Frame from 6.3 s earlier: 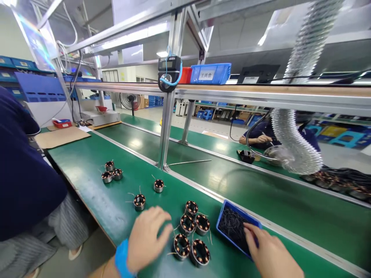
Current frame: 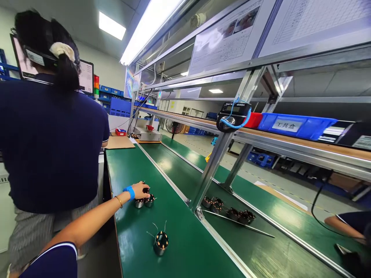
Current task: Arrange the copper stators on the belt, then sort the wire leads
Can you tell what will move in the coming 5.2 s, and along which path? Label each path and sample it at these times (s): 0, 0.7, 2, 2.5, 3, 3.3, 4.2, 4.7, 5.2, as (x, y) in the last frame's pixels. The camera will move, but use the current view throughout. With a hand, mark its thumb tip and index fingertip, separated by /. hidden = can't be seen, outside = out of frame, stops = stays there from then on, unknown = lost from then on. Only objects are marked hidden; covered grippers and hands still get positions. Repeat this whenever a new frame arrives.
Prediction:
copper-wound stator: (161, 242) (161, 242) outside outside outside stops
copper-wound stator: (149, 200) outside outside outside outside outside outside outside outside
copper-wound stator: (139, 202) outside stops
copper-wound stator: hidden (191, 259) (199, 271) stops
copper-wound stator: (145, 191) (182, 239) (190, 249) stops
left hand: (148, 195)/(147, 189) (194, 272)/(194, 248) outside outside outside outside outside outside outside

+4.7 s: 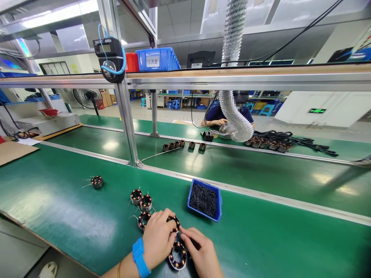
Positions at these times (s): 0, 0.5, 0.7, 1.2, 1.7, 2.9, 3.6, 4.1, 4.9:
copper-wound stator: (173, 225) (187, 224) (187, 224) (187, 224) (187, 224) (187, 224) (187, 224) hidden hidden
copper-wound stator: (144, 221) (145, 223) (145, 223) (155, 222) (156, 223) (153, 237) stops
copper-wound stator: (146, 202) (146, 202) (146, 202) (146, 202) (146, 202) (146, 202) (155, 208) stops
left hand: (171, 232)/(176, 232) (161, 223)/(167, 217) (139, 231)/(148, 230) (157, 228)/(158, 223) (159, 228)/(159, 224) (146, 206)/(148, 209) (155, 215)/(157, 214) (158, 215)/(158, 214) (158, 216)/(158, 214)
right hand: (179, 233)/(174, 231) (204, 222)/(203, 222) (196, 219)/(195, 215) (165, 209)/(165, 209) (164, 210)/(163, 209) (201, 196)/(199, 195) (194, 190)/(190, 188) (165, 198)/(163, 198) (166, 204)/(161, 200)

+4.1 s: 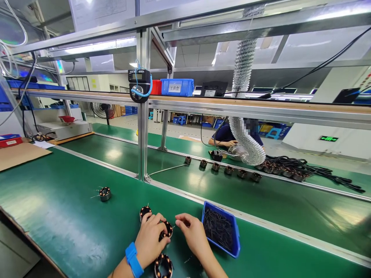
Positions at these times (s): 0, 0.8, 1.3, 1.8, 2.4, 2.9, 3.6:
left hand: (168, 240)/(168, 238) (168, 241)/(168, 238) (167, 241)/(168, 239) (148, 225)/(155, 209) (147, 227)/(156, 213) stops
right hand: (177, 220)/(173, 220) (177, 227)/(171, 222) (175, 236)/(168, 236) (158, 201)/(160, 202) (157, 200)/(158, 202) (157, 201)/(157, 202) (156, 211)/(155, 223)

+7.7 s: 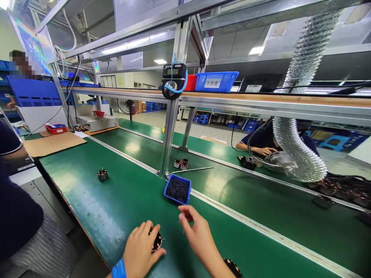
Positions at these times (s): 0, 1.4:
copper-wound stator: (155, 240) (163, 262)
left hand: (158, 249)/(160, 227) (158, 271)/(163, 241)
right hand: (181, 211)/(177, 209) (171, 269)/(165, 253)

